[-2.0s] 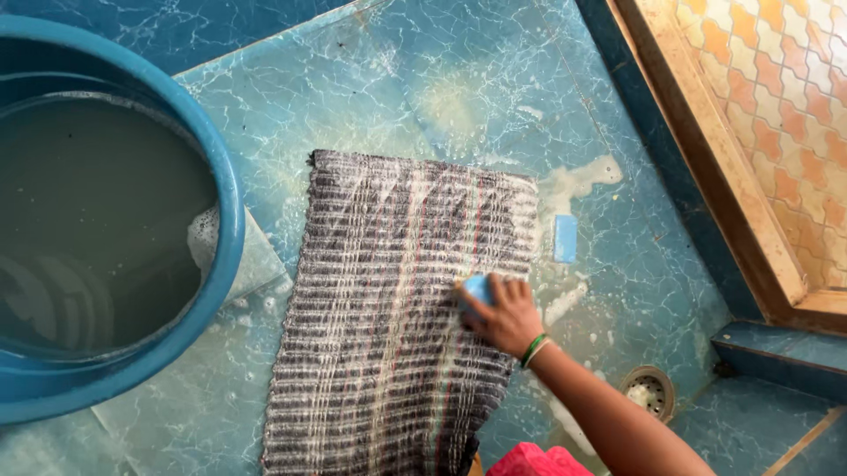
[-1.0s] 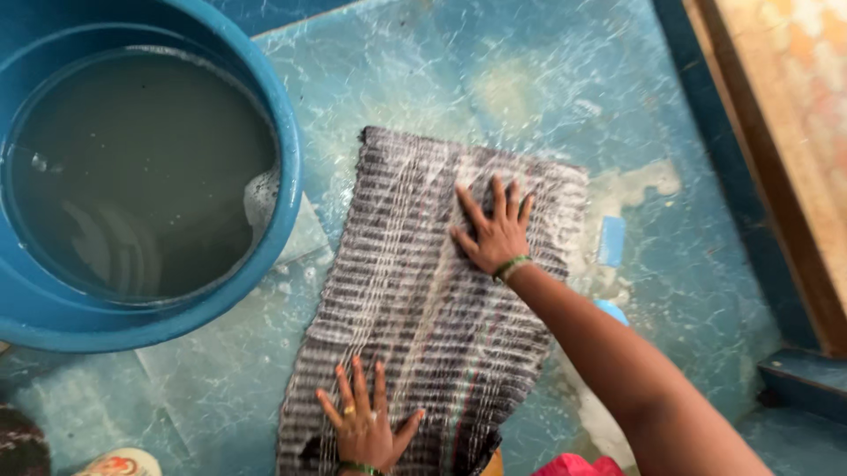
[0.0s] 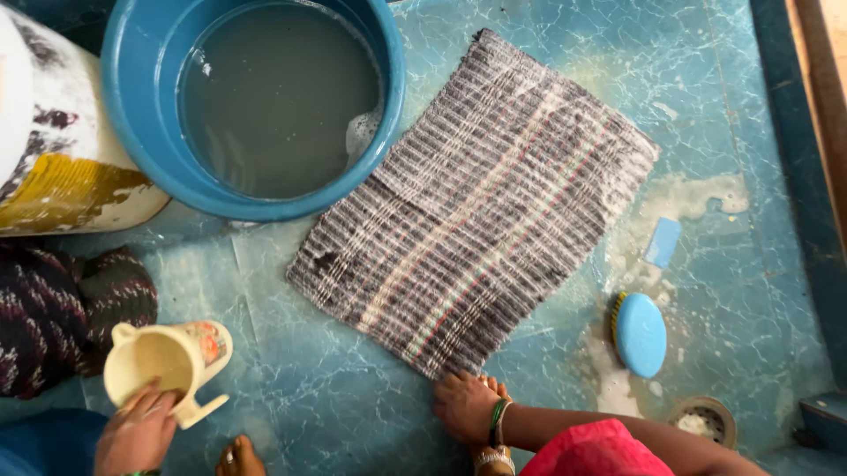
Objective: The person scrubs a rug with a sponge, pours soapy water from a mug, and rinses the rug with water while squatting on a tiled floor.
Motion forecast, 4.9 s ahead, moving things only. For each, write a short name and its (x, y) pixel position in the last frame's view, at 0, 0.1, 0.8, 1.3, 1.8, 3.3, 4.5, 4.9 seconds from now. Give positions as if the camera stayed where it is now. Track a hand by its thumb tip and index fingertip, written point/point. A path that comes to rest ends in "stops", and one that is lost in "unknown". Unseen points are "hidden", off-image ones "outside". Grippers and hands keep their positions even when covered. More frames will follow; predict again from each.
cream plastic mug: (161, 368) (177, 364) (356, 379) (273, 106) (298, 219) (488, 200) (514, 268) (682, 174)
left hand: (173, 418)/(175, 393) (189, 407)/(188, 384) (341, 249)/(345, 235) (322, 128)/(320, 121) (243, 271)/(245, 243) (397, 199)/(399, 180) (355, 292)/(361, 263) (496, 234)/(498, 235)
right hand: (440, 416)/(438, 403) (463, 441)/(465, 427) (438, 296)/(440, 308) (451, 297)/(460, 298) (449, 289)/(448, 292) (485, 228)/(462, 192) (435, 236)/(430, 219) (507, 109)/(500, 102)

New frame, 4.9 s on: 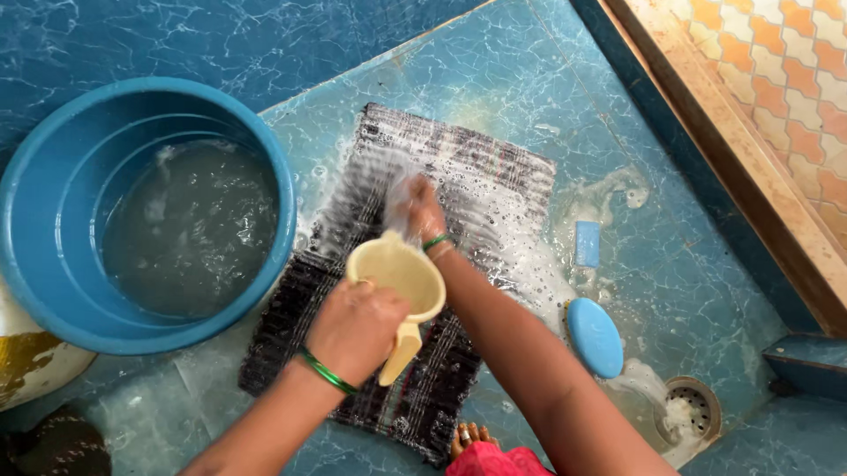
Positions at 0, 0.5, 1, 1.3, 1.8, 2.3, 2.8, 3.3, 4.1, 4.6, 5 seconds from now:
grey striped woven rug: (400, 278) (400, 278) (400, 278) (400, 278) (413, 345) (417, 366) (369, 294) (400, 277) (401, 303) (355, 319) (355, 319)
cream plastic mug: (397, 284) (428, 386) (373, 356) (167, 465) outside stops
left hand: (391, 320)/(395, 320) (455, 345)/(449, 332) (367, 417)/(376, 391) (216, 463)/(199, 462) outside/(272, 463) (325, 405)/(305, 391) outside (420, 449)/(424, 441) (348, 410)/(334, 371) outside outside
right hand: (398, 184)/(392, 178) (420, 291)/(406, 284) (477, 253)/(483, 253) (418, 351)/(423, 306) (425, 350)/(432, 336) (439, 255)/(407, 215) (488, 70)/(489, 59) (551, 186)/(553, 181) outside/(435, 460) outside/(453, 469) outside

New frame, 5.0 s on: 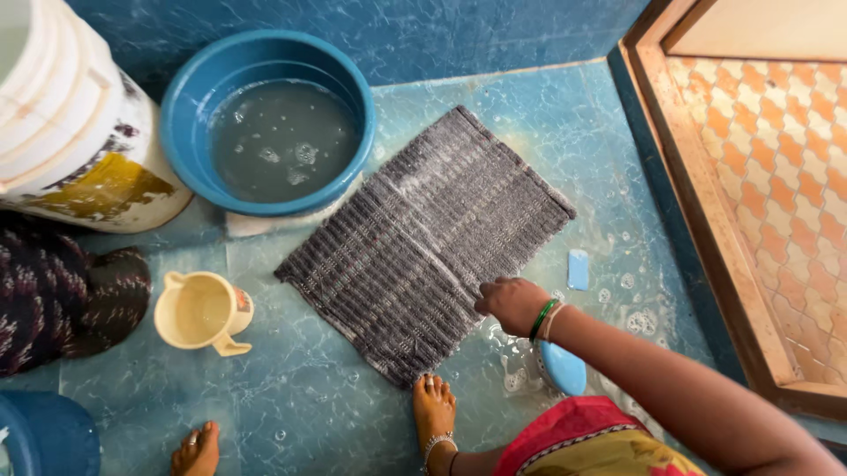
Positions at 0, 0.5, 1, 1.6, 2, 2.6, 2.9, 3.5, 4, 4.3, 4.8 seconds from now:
blue soap bar: (578, 270) (578, 270) (578, 270) (578, 270) (565, 221) (497, 235) (457, 243) (462, 261) (437, 208) hidden hidden
left hand: (229, 423)/(219, 403) (318, 353)/(300, 348) (238, 426)/(244, 413) (309, 420)/(323, 399) (333, 335)/(363, 310) (348, 341)/(361, 311) (345, 339)/(363, 313) (344, 339)/(359, 320) (339, 347)/(359, 324) stops
right hand: (503, 312)/(482, 313) (474, 332)/(457, 323) (549, 345)/(538, 336) (525, 219)/(532, 202) (554, 217)/(560, 204) (383, 288)/(379, 269) (429, 247)/(437, 229) (443, 266)/(448, 238) (419, 207)/(422, 183) (316, 281)/(308, 245) (345, 265)/(328, 252)

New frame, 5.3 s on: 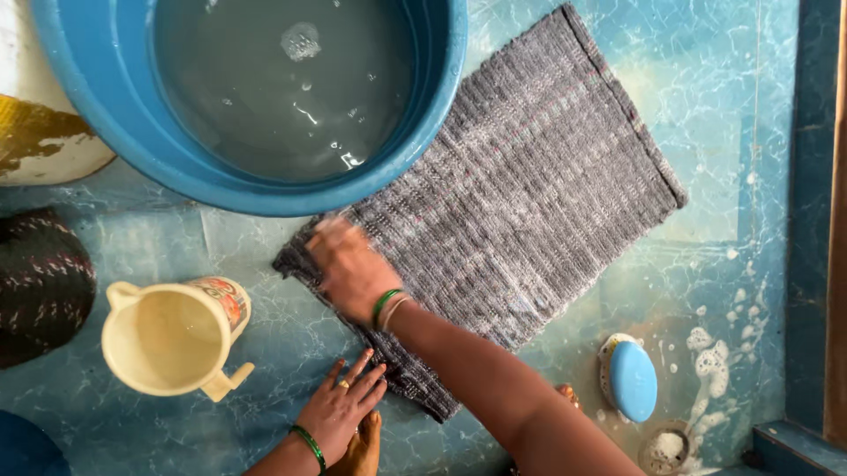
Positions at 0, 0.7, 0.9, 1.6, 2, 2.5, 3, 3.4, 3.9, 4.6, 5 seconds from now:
grey striped woven rug: (483, 216) (483, 216) (483, 216) (484, 236) (477, 253) stops
blue soap bar: hidden hidden (423, 169) (515, 203) (524, 170) hidden hidden hidden hidden (494, 254) (545, 236)
left hand: (356, 414)/(382, 382) (348, 417)/(380, 386) (352, 417)/(378, 382) (370, 361)/(376, 355) (362, 419)/(361, 402) (359, 425)/(361, 406) (359, 429)/(364, 408) (362, 427)/(368, 405) (359, 431)/(367, 406) (349, 419)/(356, 400) (352, 414)/(359, 396)
right hand: (334, 273)/(325, 230) (382, 223)/(353, 194) (436, 186)/(431, 147) (498, 221)/(507, 184) (518, 172)/(540, 143) (443, 212)/(425, 183) (406, 205)/(395, 167) (418, 193)/(418, 151) (537, 105)/(560, 83) (522, 190)/(553, 166) (549, 177)/(570, 147)

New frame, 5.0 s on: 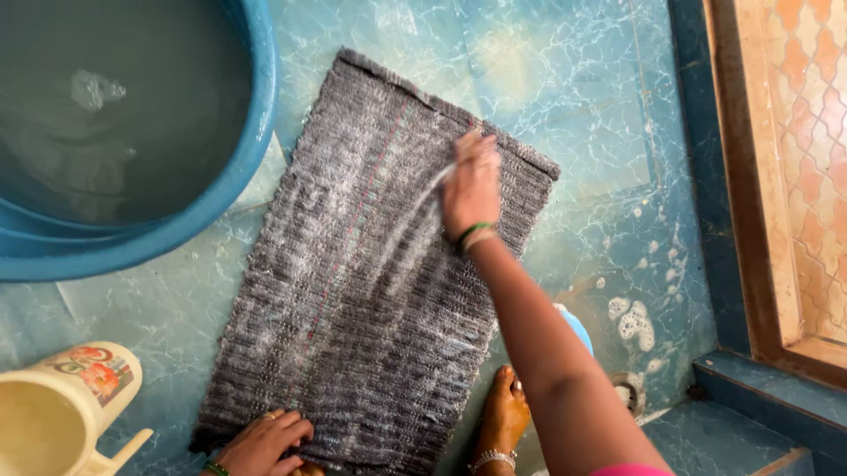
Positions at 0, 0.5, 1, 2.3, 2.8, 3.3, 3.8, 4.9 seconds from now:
blue soap bar: (455, 238) (521, 197) (528, 186) (586, 268) stops
cream plastic mug: (56, 414) (56, 414) (56, 414) (56, 414) (60, 464) outside (142, 150) outside
left hand: (297, 461)/(304, 438) (299, 463)/(306, 437) (296, 467)/(304, 440) (295, 408)/(294, 358) outside/(96, 475) (62, 203)/(45, 181) (219, 196)/(208, 169) outside
right hand: (452, 171)/(467, 135) (505, 208)/(527, 178) (515, 193)/(535, 170) (401, 326)/(410, 271) (374, 406)/(371, 340) (379, 427)/(374, 352) (380, 425)/(378, 344) (386, 415)/(381, 350)

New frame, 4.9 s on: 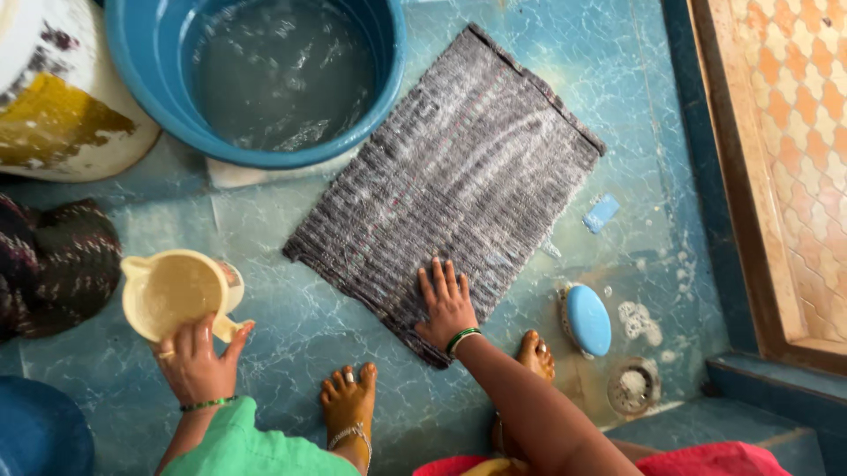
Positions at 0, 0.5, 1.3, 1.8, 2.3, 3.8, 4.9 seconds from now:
oval blue scrub brush: (586, 319) (577, 294) (480, 272) (475, 271) (441, 307) (432, 297) (433, 228)
cream plastic mug: (181, 296) (204, 274) stops
left hand: (251, 325)/(211, 310) (371, 318)/(379, 276) (402, 390)/(419, 342) (402, 391)/(419, 343) (398, 397)/(418, 351) (399, 411)/(417, 363) (370, 345)/(369, 297)
right hand: (418, 327)/(424, 267) (561, 302)/(599, 266) (469, 285)/(482, 251) (463, 278)/(479, 249) (437, 324)/(438, 288) (434, 317)/(421, 287) (422, 249)/(436, 214)

